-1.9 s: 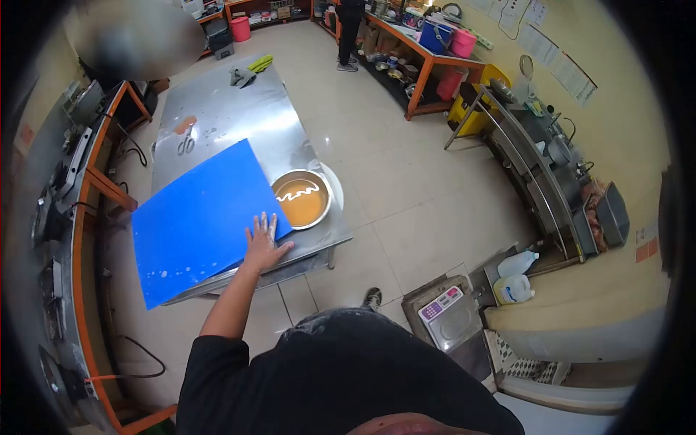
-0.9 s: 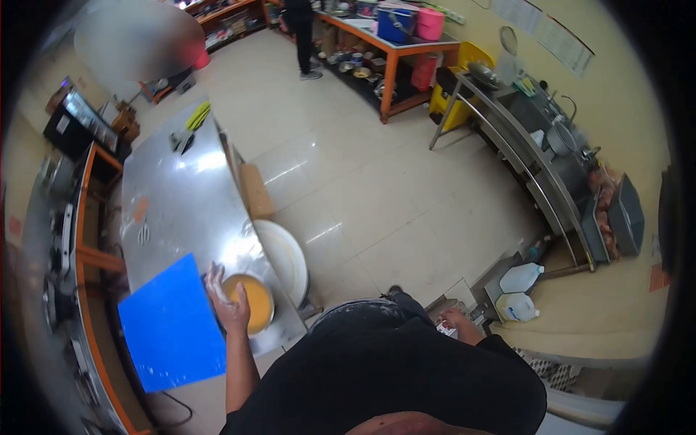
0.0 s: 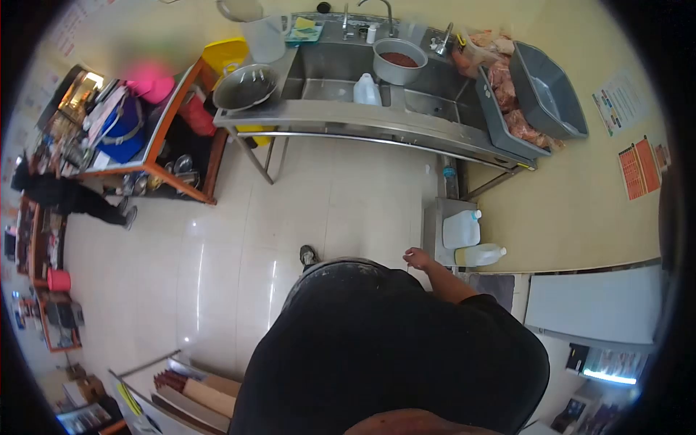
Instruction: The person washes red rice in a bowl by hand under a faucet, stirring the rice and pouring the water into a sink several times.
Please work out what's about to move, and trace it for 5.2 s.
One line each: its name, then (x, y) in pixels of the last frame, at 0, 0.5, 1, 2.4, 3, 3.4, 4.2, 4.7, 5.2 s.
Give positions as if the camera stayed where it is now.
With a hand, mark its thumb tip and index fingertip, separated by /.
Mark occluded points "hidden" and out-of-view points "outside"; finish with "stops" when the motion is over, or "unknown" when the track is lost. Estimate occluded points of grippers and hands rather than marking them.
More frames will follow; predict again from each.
left hand: (274, 348)/(272, 347) (248, 163)/(248, 159) (297, 232)/(293, 229) (444, 99)/(441, 97) (440, 75)/(447, 82) (440, 82)/(440, 87) (443, 79)/(444, 83) (443, 82)/(445, 85) (433, 87)/(430, 91)
right hand: (402, 257)/(404, 254) (428, 174)/(427, 173) (440, 65)/(444, 55) (444, 54)/(455, 53) (432, 80)/(435, 86) (443, 77)/(436, 78) (448, 75)/(441, 76) (442, 53)/(453, 54) (443, 76)/(442, 80)

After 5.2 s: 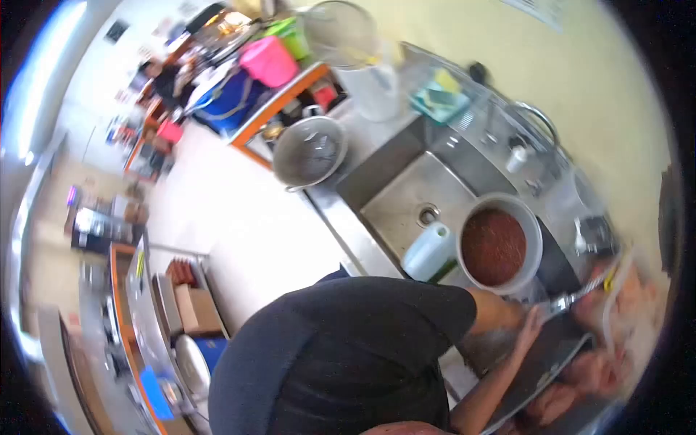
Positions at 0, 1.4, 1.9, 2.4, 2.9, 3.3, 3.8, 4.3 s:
metal bowl of red rice: (498, 244) (498, 244) (493, 243) (484, 264) (481, 277) stops
left hand: (507, 307)/(504, 304) (471, 320)/(467, 316) (413, 234)/(414, 235) (366, 240)/(368, 241) (324, 212)/(324, 214) (319, 218)/(322, 219) (322, 220)/(325, 219) (325, 220)/(327, 221)
right hand: (531, 306)/(533, 304) (513, 293)/(520, 284) (495, 286)/(496, 288) (480, 307)/(481, 311) (471, 317)/(476, 317) stops

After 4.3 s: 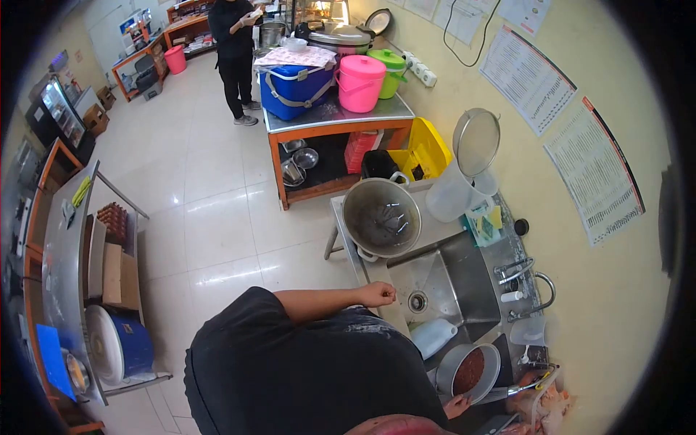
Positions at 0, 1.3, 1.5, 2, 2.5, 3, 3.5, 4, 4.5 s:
left hand: (391, 302)/(388, 301) (416, 189)/(426, 171) (466, 49)/(471, 24) (341, 49)/(340, 31) (314, 60)/(311, 41) outside (461, 341)/(470, 323) (455, 364)/(455, 345) (450, 360)/(453, 343)
right hand: (463, 396)/(464, 396) (462, 399)/(463, 397) (463, 399)/(464, 398) (464, 397)/(467, 396) (456, 411)/(457, 409) (464, 396)/(467, 396) (464, 395)/(458, 400) (461, 402)/(461, 402) (520, 376)/(520, 377)

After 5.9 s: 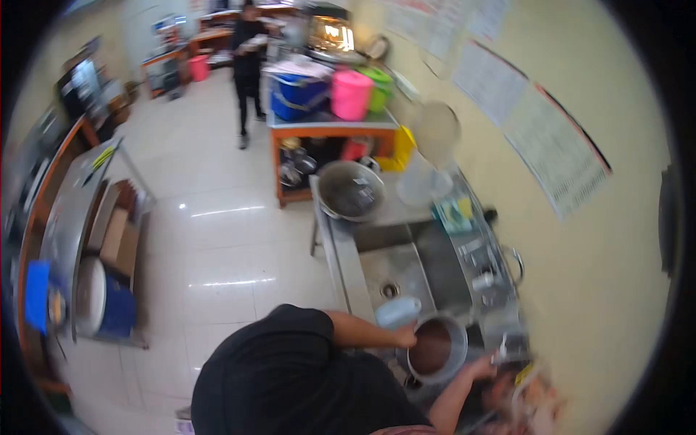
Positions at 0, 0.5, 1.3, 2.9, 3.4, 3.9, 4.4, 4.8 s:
right hand: (498, 348)/(494, 358) (495, 349)/(494, 360) (447, 370)/(450, 367) (446, 370)/(448, 369) (446, 370)/(447, 370) (447, 373)/(452, 371) (440, 340)/(452, 338) (425, 339)/(432, 337)

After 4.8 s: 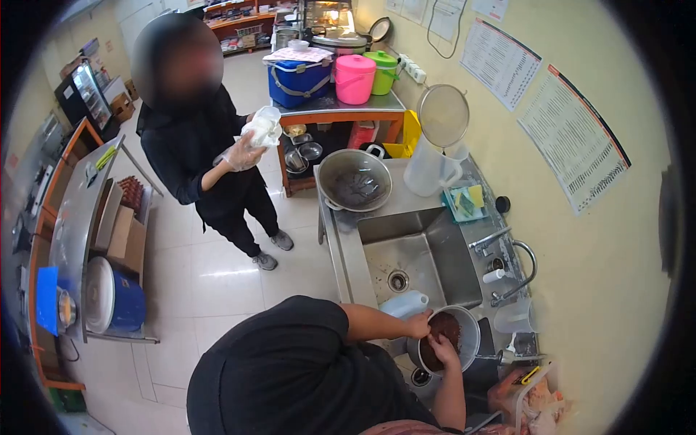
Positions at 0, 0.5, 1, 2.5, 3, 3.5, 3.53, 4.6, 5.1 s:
right hand: (431, 337)/(439, 334) (432, 326)/(443, 320) (445, 330)/(454, 325) (429, 356)/(439, 346) (423, 336)/(429, 327) (433, 347)/(450, 333) (434, 343)/(451, 331) (421, 335)/(420, 331) (434, 329)/(447, 319)

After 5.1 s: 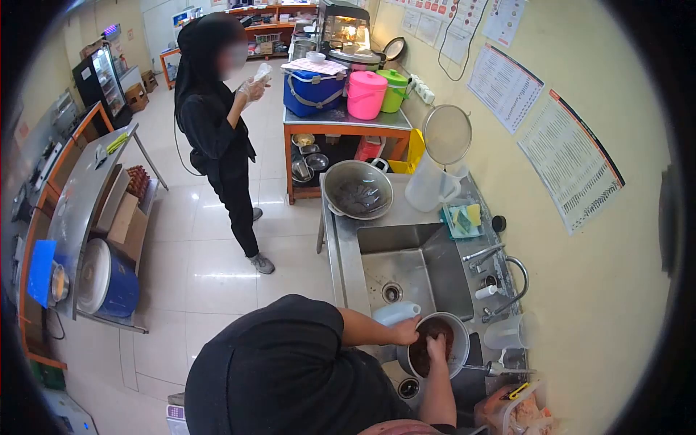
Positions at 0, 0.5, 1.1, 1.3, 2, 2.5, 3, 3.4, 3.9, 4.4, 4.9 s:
right hand: (424, 338)/(438, 330) (414, 363)/(423, 364) (413, 341)/(412, 338) (413, 363)/(418, 361) (409, 359)/(413, 357) (416, 339)/(422, 330) (424, 363)/(434, 356) (416, 337)/(421, 329) (427, 358)/(436, 351) (411, 348)/(412, 339) (421, 338)/(430, 330)

